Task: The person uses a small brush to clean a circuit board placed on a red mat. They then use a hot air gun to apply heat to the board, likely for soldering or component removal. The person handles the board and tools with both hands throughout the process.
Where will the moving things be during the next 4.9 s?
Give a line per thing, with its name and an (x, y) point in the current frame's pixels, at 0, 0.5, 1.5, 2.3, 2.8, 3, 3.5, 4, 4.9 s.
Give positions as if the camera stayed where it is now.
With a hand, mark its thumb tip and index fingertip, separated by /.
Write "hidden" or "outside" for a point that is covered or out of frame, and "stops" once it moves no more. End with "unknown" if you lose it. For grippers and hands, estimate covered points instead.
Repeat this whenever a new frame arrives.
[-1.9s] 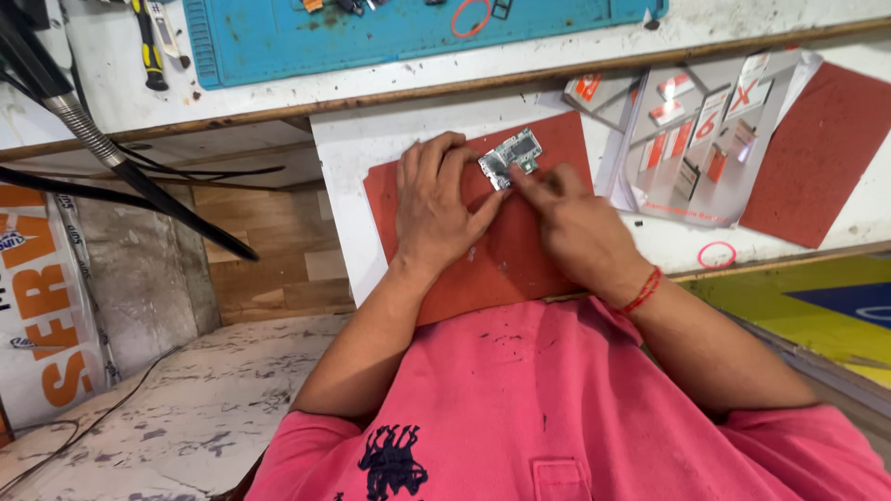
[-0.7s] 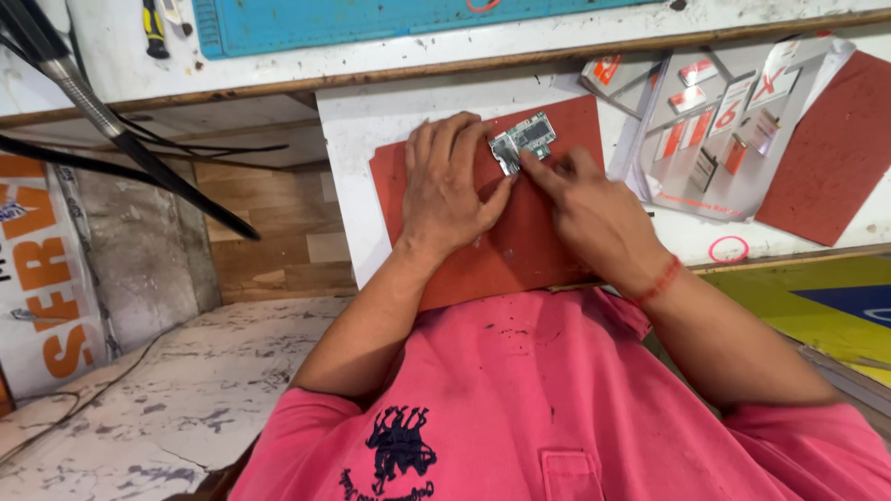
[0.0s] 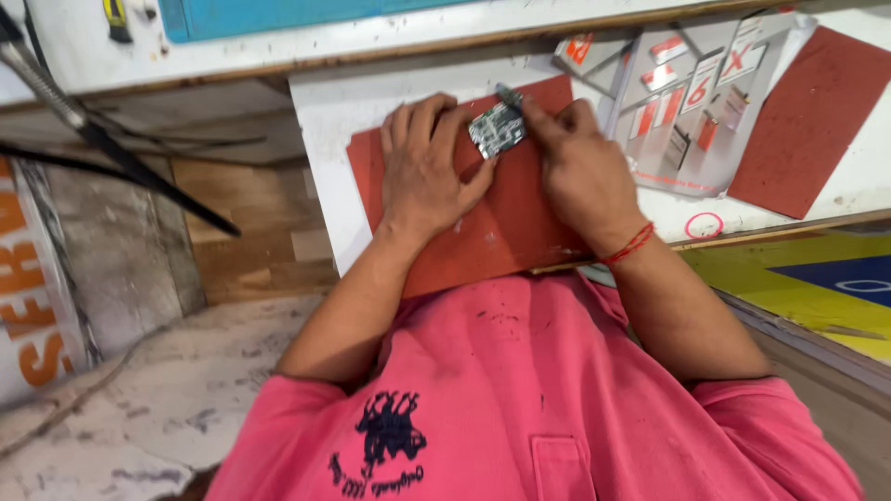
purple toothbrush: (518, 104) (516, 119) (523, 123) (517, 120) (523, 129) (529, 109) (524, 120) (526, 107) (530, 112)
right hand: (555, 146)/(531, 106) (553, 162)/(525, 116) (554, 169)/(526, 122) (548, 168)/(525, 118) (561, 169)/(529, 123) (562, 149)/(541, 104) (563, 160)/(532, 119) (560, 144)/(535, 105) (560, 153)/(534, 110)

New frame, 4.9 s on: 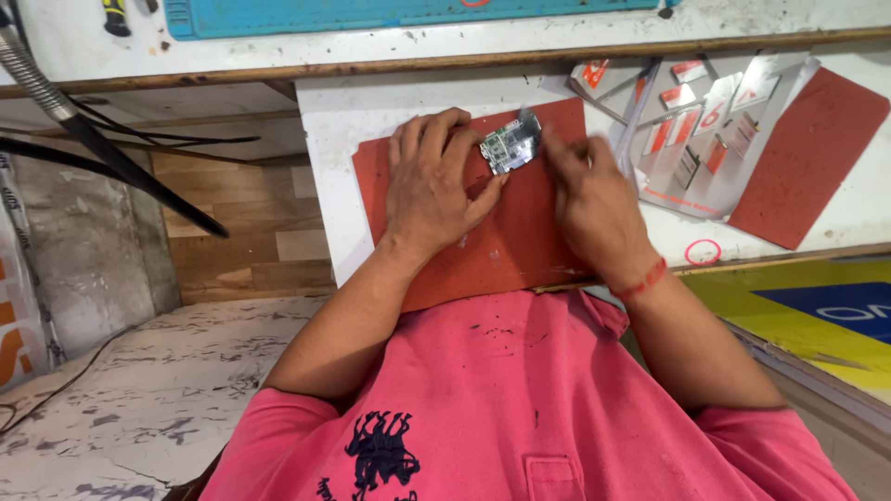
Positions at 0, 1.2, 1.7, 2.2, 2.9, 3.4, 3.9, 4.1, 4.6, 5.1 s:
purple toothbrush: (539, 132) (514, 156) (506, 161) (513, 156) (544, 136) (545, 132) (549, 126) (512, 161) stops
left hand: (500, 180)/(477, 138) (502, 179)/(481, 136) (502, 178)/(479, 120) (500, 179)/(473, 120) (502, 182)/(483, 136) stops
right hand: (564, 175)/(543, 130) (551, 201)/(521, 161) (554, 195)/(513, 160) (557, 207)/(521, 156) (572, 179)/(550, 128) (573, 173)/(549, 127) (570, 173)/(556, 128) (546, 199)/(516, 157) stops

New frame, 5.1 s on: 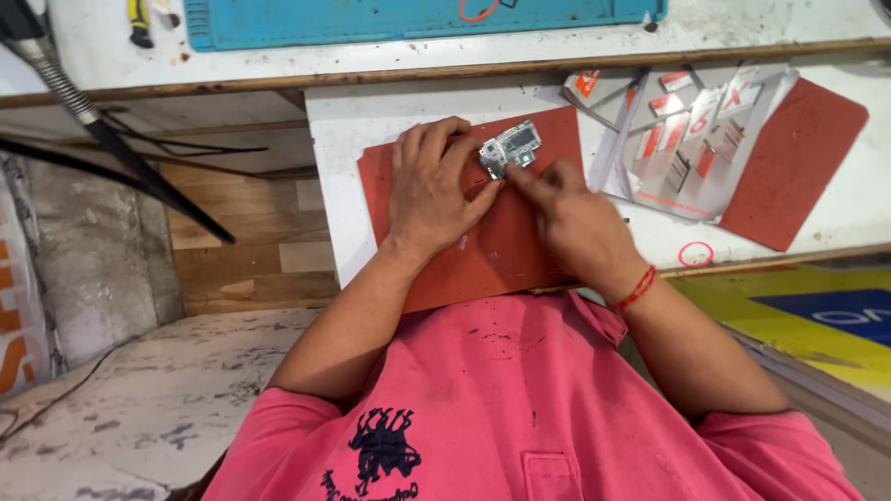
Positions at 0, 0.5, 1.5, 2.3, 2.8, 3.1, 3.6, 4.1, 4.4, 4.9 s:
small green circuit board: (510, 149) (500, 154) (504, 154) (505, 154) (506, 155) (501, 155) (499, 150) (499, 150) (499, 150) (493, 159)
purple toothbrush: (504, 167) (507, 142) (520, 162) (500, 173) (507, 165) (536, 214) (485, 246) (434, 177) (501, 220) (411, 192)
left hand: (493, 186)/(476, 144) (491, 186)/(471, 137) (494, 189)/(472, 144) (491, 189)/(470, 147) (494, 189)/(472, 152) (488, 177)/(466, 150) (454, 167)/(472, 196) (446, 176)/(469, 192) (507, 230)/(501, 222) (407, 223)/(403, 178)
right hand: (542, 205)/(511, 168) (546, 179)/(516, 138) (555, 205)/(526, 158) (537, 218)/(506, 179) (535, 199)/(512, 165) (544, 197)/(510, 184) (492, 233)/(472, 236) (491, 234)/(490, 205) (518, 222)/(516, 200) (513, 178)/(502, 125)

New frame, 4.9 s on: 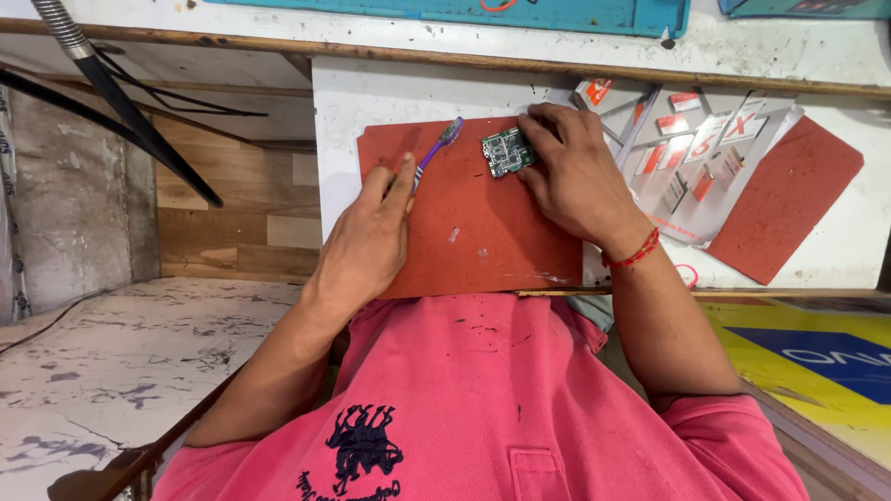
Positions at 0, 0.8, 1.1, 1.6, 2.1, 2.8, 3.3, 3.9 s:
small green circuit board: (508, 150) (502, 151) (494, 159) (489, 151) (487, 151) (489, 150) (497, 143) (477, 158)
purple toothbrush: (419, 171) (457, 188) (447, 180) (454, 187) (453, 201) (474, 164) (460, 157) (456, 184)
left hand: (410, 203)/(412, 156) (442, 227)/(444, 185) (423, 219)/(434, 179) (429, 226)/(437, 187) (436, 230)/(442, 198) (451, 200)/(456, 167) (444, 193)/(449, 154) (445, 227)/(446, 181)
right hand: (523, 173)/(521, 117) (504, 179)/(525, 136) (516, 180)/(527, 132) (515, 166)/(526, 139) (515, 164)/(515, 130) (515, 165)/(520, 130) (527, 155)/(530, 118) (508, 166)/(510, 131)

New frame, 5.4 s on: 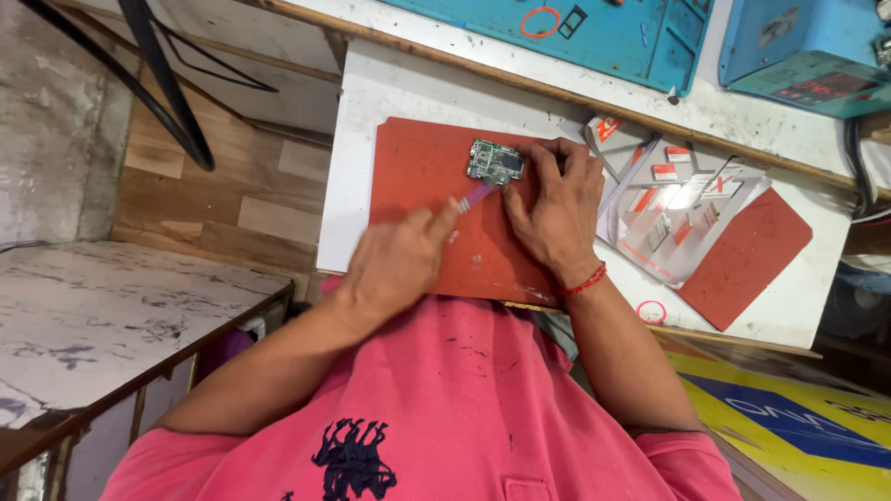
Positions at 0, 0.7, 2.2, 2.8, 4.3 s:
purple toothbrush: (464, 205) (455, 217) (447, 205) (454, 181) (470, 187)
left hand: (435, 236)/(450, 202) (422, 245)/(443, 212) (421, 241)/(434, 202) (423, 221)/(435, 179) (437, 217)/(453, 178)

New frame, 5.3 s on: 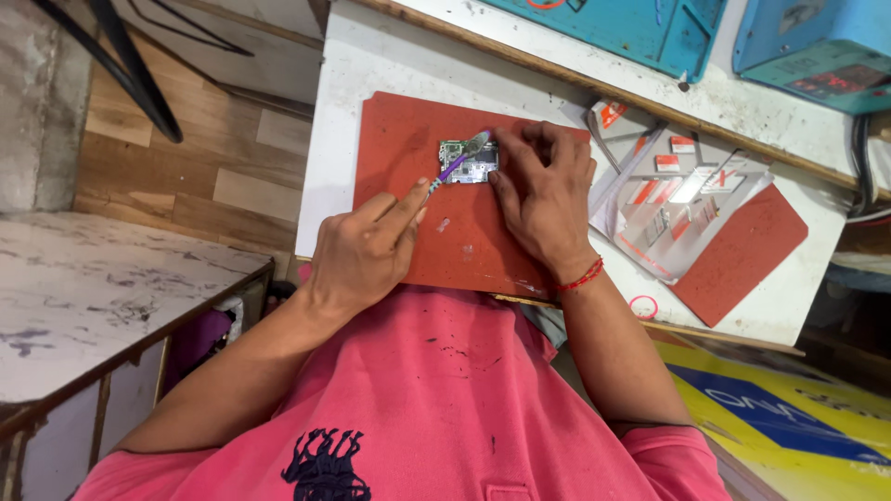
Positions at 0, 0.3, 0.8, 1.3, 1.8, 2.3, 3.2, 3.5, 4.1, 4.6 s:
small green circuit board: (468, 160) (440, 122) (436, 127) (433, 133) stops
purple toothbrush: (434, 184) (397, 174) (424, 171) (415, 183) (405, 170) (397, 150) (399, 183) (403, 176) (406, 184) (394, 169)
left hand: (418, 215)/(426, 178) (388, 204)/(392, 172) (410, 206)/(412, 174) (385, 224)/(397, 179) (378, 208)/(388, 168) (377, 188)/(380, 148) (371, 226)/(382, 180) (375, 210)/(382, 171) (380, 225)/(390, 184) (374, 206)/(378, 169)
right hand: (493, 176)/(499, 137) (468, 144)/(473, 106) (466, 149)/(465, 114) (464, 150)/(464, 109) (465, 150)/(468, 117) stops

